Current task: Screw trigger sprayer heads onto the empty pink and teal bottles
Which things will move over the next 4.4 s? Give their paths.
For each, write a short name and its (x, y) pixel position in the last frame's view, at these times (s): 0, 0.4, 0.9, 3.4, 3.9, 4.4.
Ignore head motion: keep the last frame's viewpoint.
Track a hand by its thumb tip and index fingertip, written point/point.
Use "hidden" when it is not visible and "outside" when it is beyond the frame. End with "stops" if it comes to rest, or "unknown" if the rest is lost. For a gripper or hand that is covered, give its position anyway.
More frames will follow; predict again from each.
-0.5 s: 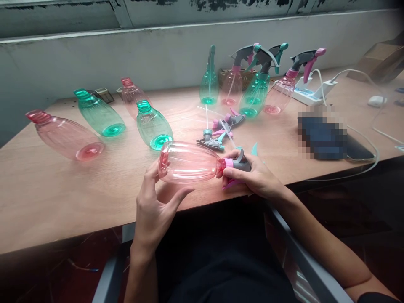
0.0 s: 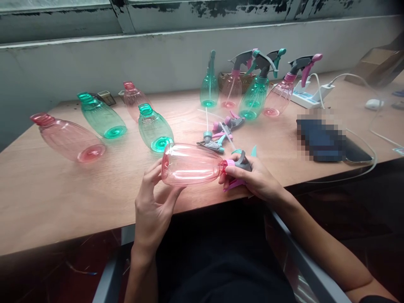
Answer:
translucent pink bottle: (191, 165) (191, 163) (186, 171) (274, 105) stops
pink and grey trigger sprayer head: (239, 169) (239, 168) (237, 174) (305, 70) stops
teal and grey trigger sprayer head: (251, 156) (251, 156) (251, 156) (251, 156) (241, 161) (235, 156)
right hand: (225, 169)/(225, 169) (223, 171)/(225, 167) (218, 186)/(222, 171) (291, 76)/(309, 58) (230, 167)/(233, 146) (229, 163)/(229, 145)

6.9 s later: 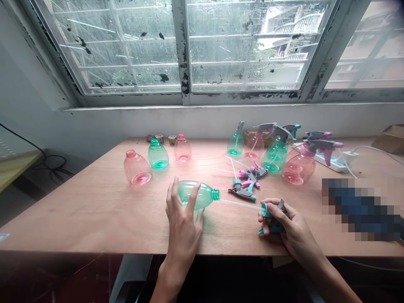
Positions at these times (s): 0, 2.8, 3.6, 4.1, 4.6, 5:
translucent teal bottle: (196, 195) (188, 187) (194, 201) (215, 198) (215, 205) (218, 206)
teal and grey trigger sprayer head: (272, 217) (280, 231) (268, 227) (257, 210) (254, 217) (257, 214)
left hand: (198, 206)/(201, 183) (183, 177)/(171, 184) (189, 194)/(173, 198) (214, 207)/(198, 185) (215, 213)/(201, 188) (218, 219)/(195, 187)
right hand: (266, 202)/(263, 203) (270, 211)/(263, 213) (258, 211)/(252, 213) (243, 201)/(242, 198) (239, 218)/(238, 212) (244, 214)/(243, 206)

